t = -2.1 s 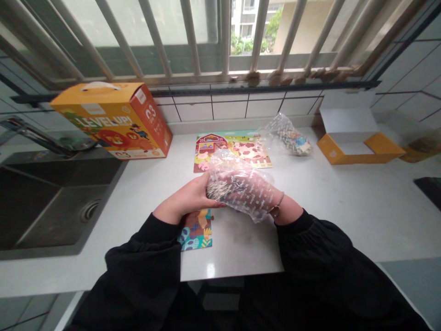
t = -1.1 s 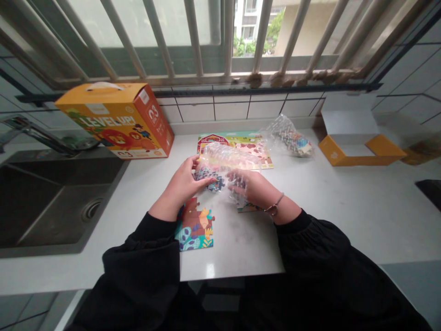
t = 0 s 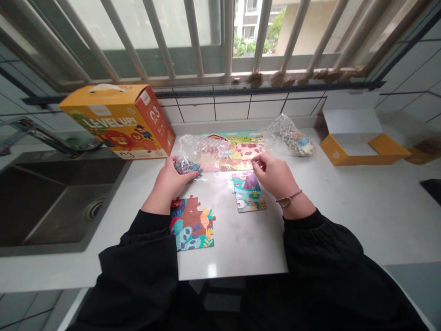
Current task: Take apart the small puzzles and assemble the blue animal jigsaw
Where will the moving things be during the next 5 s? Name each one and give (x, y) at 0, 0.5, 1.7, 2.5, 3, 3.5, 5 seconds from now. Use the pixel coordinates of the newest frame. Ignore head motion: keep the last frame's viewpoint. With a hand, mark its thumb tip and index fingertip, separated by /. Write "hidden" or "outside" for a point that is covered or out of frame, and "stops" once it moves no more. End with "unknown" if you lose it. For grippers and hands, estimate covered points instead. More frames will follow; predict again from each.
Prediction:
teal and purple puzzle section: (249, 193) (247, 194) (234, 184) (234, 188) (233, 183) stops
left hand: (198, 173)/(180, 159) (214, 173)/(215, 162) (235, 190)/(235, 188) (235, 194)/(238, 185) (236, 193)/(231, 192) (223, 180)/(223, 170) (232, 187)/(230, 179)
right hand: (254, 165)/(251, 165) (241, 189)/(243, 177) (238, 167)/(244, 163) (236, 167)/(238, 166) (242, 160)/(246, 163) (237, 164)/(241, 167) (236, 163)/(240, 167)

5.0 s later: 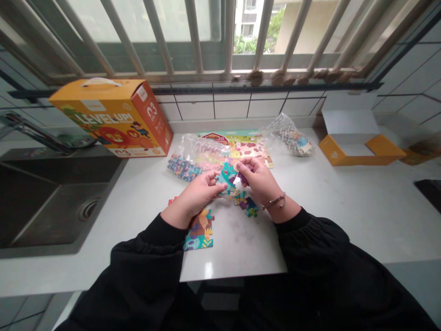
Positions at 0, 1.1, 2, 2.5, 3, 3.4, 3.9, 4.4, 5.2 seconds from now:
teal and purple puzzle section: (231, 180) (233, 179) (232, 177) (231, 178) (229, 177) (237, 186) (238, 186) (240, 189) (232, 176)
left hand: (232, 187)/(229, 179) (234, 186)/(237, 183) (233, 182)/(231, 186) (229, 180)/(222, 190) (233, 180)/(232, 183) (239, 193)/(236, 195) (238, 193)/(236, 194) (240, 200)/(232, 204) (231, 180)/(231, 180)
right hand: (236, 163)/(239, 167) (236, 164)/(241, 174) (234, 165)/(242, 174) (242, 164)/(244, 160) (233, 167)/(233, 163) (234, 169)/(234, 169) (232, 173)/(231, 178) (236, 166)/(237, 172) (232, 168)/(237, 176)

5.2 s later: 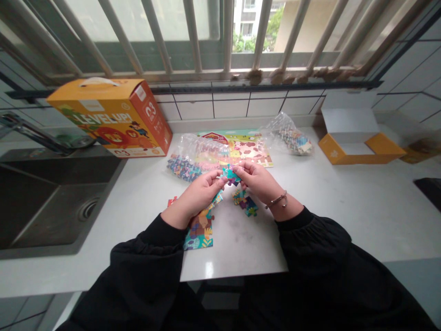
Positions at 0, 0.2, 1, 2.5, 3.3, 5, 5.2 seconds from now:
clear plastic bag of blue puzzle pieces: (195, 160) (195, 160) (195, 160) (195, 160) (195, 160) hidden (244, 178)
teal and purple puzzle section: (232, 176) (231, 176) (229, 180) (240, 191) (238, 183) hidden hidden
left hand: (230, 179)/(231, 180) (222, 173)/(221, 174) (227, 184)/(232, 167) (239, 213)/(233, 199) (231, 187)/(231, 174) (199, 176)/(195, 184) (195, 175)/(192, 184)
right hand: (231, 168)/(237, 175) (233, 165)/(234, 171) (227, 175)/(226, 172) (242, 184)/(243, 181) (235, 181)/(239, 180) unknown

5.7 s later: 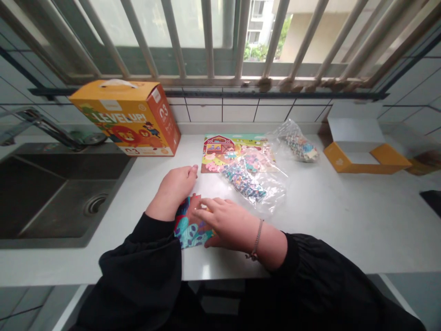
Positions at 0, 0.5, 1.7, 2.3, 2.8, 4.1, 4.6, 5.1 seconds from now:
brown bear puzzle section: (194, 223) (212, 204) (226, 176) (225, 178) (228, 177) (231, 185) (231, 183) (227, 183)
left hand: (197, 167)/(196, 180) (207, 175)/(201, 185) (222, 174)/(222, 165) (221, 172)/(221, 162) (221, 173)/(222, 164) (230, 197)/(227, 158) (222, 176)/(216, 154) (222, 175)/(216, 164)
right hand: (206, 245)/(193, 215) (227, 221)/(218, 186) (232, 173)/(229, 169) (231, 174)/(230, 174) (236, 168)/(234, 168) (228, 180)/(230, 174) (226, 179)/(229, 174) (225, 177)/(231, 175)

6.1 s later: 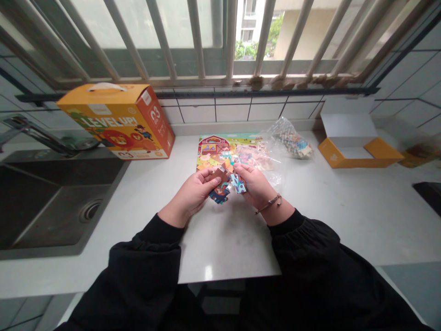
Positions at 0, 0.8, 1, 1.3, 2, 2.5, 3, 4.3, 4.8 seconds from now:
brown bear puzzle section: (225, 182) (223, 189) (224, 188) (226, 202) (230, 208) (230, 211) (226, 204) (225, 197) (229, 190)
left hand: (224, 180)/(224, 172) (224, 182)/(224, 172) (225, 182)/(227, 175) (231, 190)/(231, 183) (227, 209)/(228, 191) (220, 220)/(223, 198) (222, 212)/(218, 206) (216, 176)/(209, 179) (225, 193)/(215, 198)
right hand: (232, 165)/(230, 170) (224, 178)/(226, 178) (229, 170)/(231, 172) (232, 168)/(234, 173) (228, 197)/(231, 200) (249, 226)/(238, 206) (228, 218)/(233, 205) (222, 205)/(226, 200) (224, 200)/(229, 186)

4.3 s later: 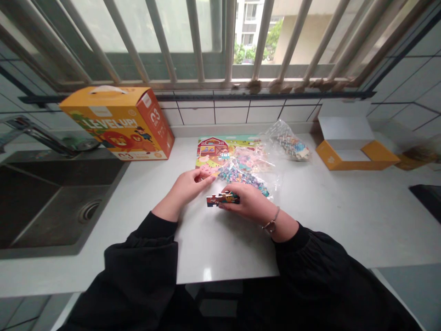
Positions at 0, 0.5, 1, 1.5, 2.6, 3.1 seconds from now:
brown bear puzzle section: (223, 199) (228, 191) (228, 194) (236, 180) (224, 194) (255, 182)
left hand: (215, 177)/(208, 180) (224, 195)/(214, 199) (223, 197)/(221, 186) (236, 202)/(231, 207) (225, 203)/(225, 195) (226, 191)/(224, 191)
right hand: (221, 206)/(225, 201) (223, 202)/(228, 187) (222, 205)/(232, 196) (226, 182)/(237, 179) (224, 207)/(228, 191) (244, 195)/(245, 185)

